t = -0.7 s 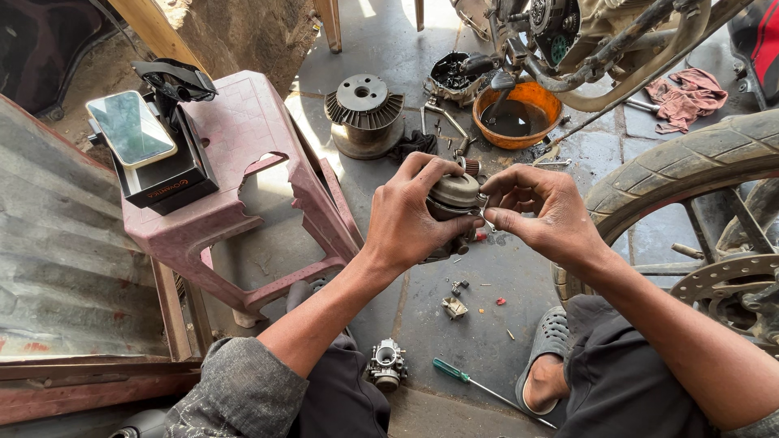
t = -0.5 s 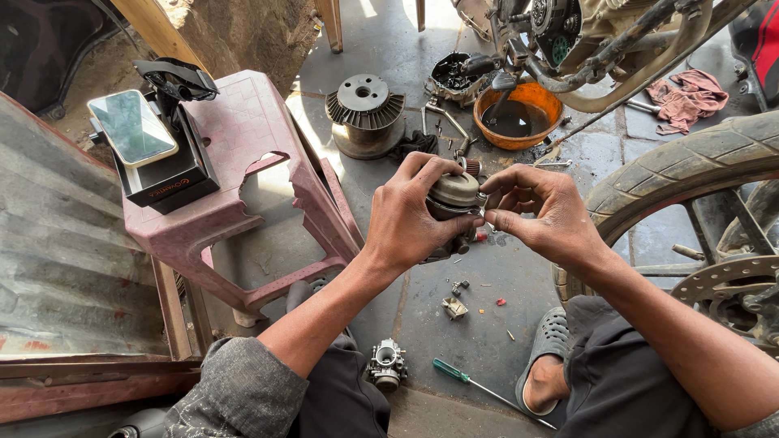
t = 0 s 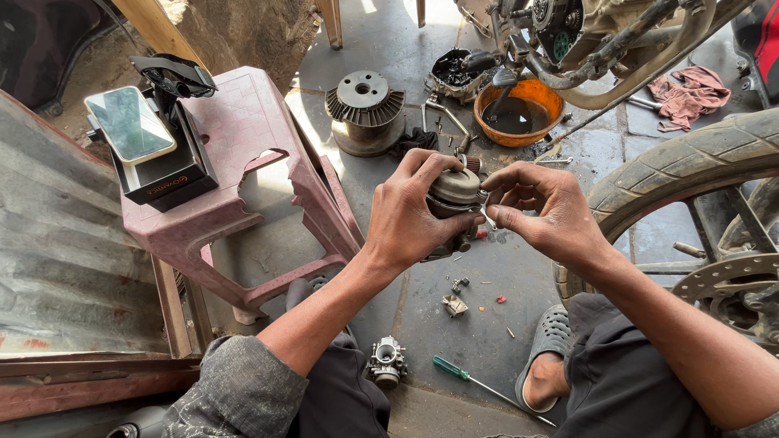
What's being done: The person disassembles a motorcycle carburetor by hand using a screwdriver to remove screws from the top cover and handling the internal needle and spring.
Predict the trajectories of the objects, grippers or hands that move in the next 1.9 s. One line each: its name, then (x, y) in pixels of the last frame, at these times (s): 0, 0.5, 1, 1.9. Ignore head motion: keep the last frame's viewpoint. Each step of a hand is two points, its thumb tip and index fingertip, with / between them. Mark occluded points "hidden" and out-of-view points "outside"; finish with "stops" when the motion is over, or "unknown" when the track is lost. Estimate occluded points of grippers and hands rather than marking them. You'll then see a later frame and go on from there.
left hand: (484, 219)/(461, 165) (481, 218)/(454, 154) (488, 224)/(445, 138) (482, 222)/(457, 174)

